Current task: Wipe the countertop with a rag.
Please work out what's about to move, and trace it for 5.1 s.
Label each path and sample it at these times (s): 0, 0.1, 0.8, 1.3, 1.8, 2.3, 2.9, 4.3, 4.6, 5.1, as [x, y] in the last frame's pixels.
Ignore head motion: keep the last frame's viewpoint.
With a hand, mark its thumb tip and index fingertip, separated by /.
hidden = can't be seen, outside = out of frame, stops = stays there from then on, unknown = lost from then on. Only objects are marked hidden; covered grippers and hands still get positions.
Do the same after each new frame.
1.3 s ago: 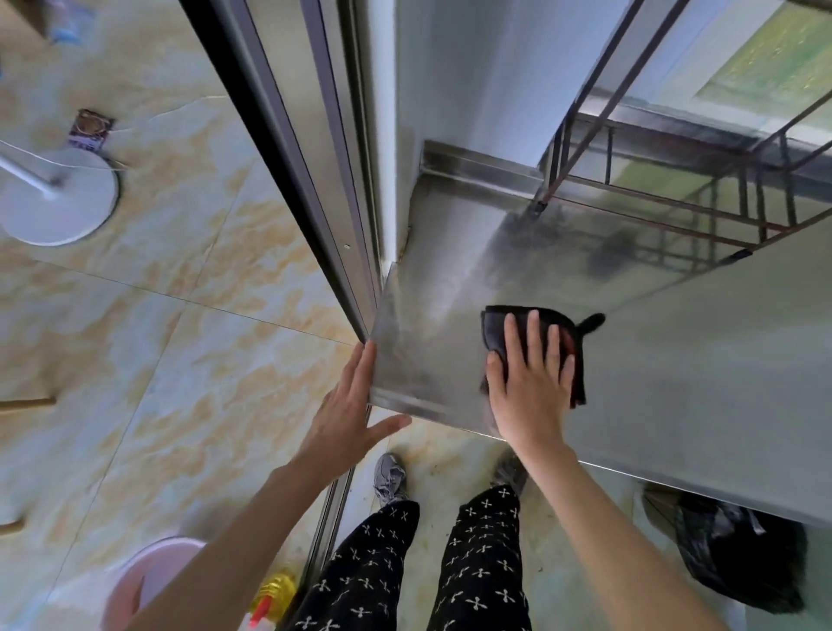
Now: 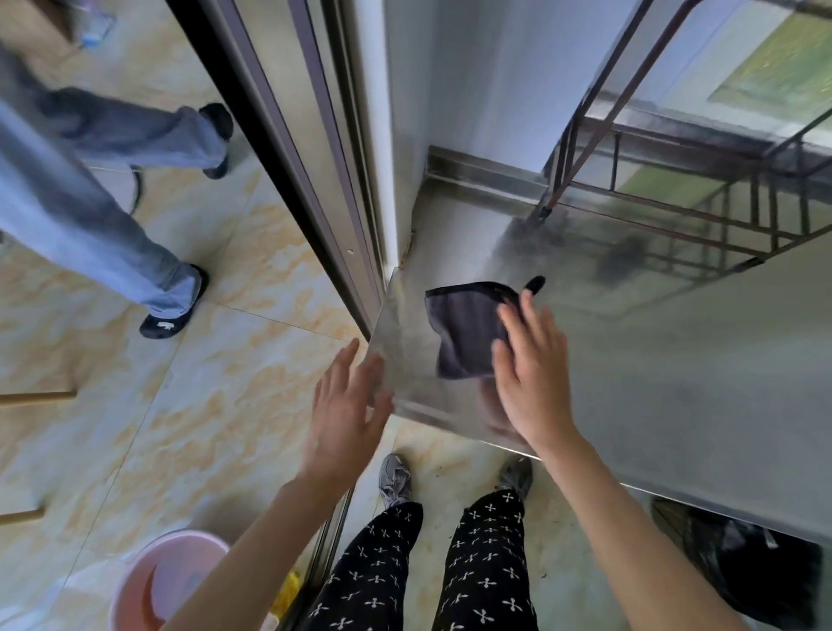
dark folded rag with hanging loop: [474, 330] [479, 331] [515, 311] [491, 325] [509, 307] [459, 358] [455, 379] [627, 334] [700, 404] [646, 385]
left hand: [395, 386]/[378, 351] [450, 363]/[441, 327] [536, 334]/[523, 293] [522, 336]/[491, 299] [541, 325]/[516, 283] [490, 365]/[452, 329] [490, 369]/[436, 349] [657, 356]/[616, 311] [729, 430]/[695, 380] [681, 401]/[630, 355]
right hand: [501, 339]/[501, 310] [567, 344]/[573, 322] [580, 332]/[588, 303] [581, 332]/[588, 301] [583, 334]/[589, 301] [583, 335]/[590, 302] [591, 333]/[587, 302] [803, 386]/[805, 365] [805, 387]/[809, 362] outside

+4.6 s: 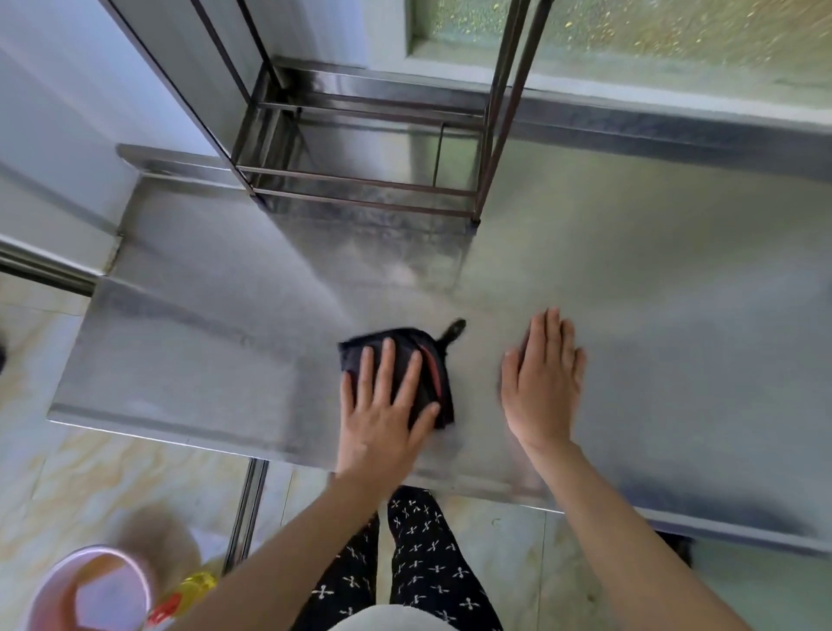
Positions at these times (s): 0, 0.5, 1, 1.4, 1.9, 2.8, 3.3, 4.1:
dark folded rag with hanging loop: [397, 377] [337, 363] [353, 401] [464, 466] [541, 479] outside outside outside
left hand: [432, 401]/[412, 352] [384, 377]/[346, 334] [403, 403]/[354, 368] [532, 512]/[471, 441] [577, 546]/[557, 470] outside outside unknown
right hand: [516, 346]/[541, 318] [685, 461]/[724, 441] [687, 461]/[723, 438] [687, 461]/[718, 437] [747, 505]/[703, 469] outside outside unknown

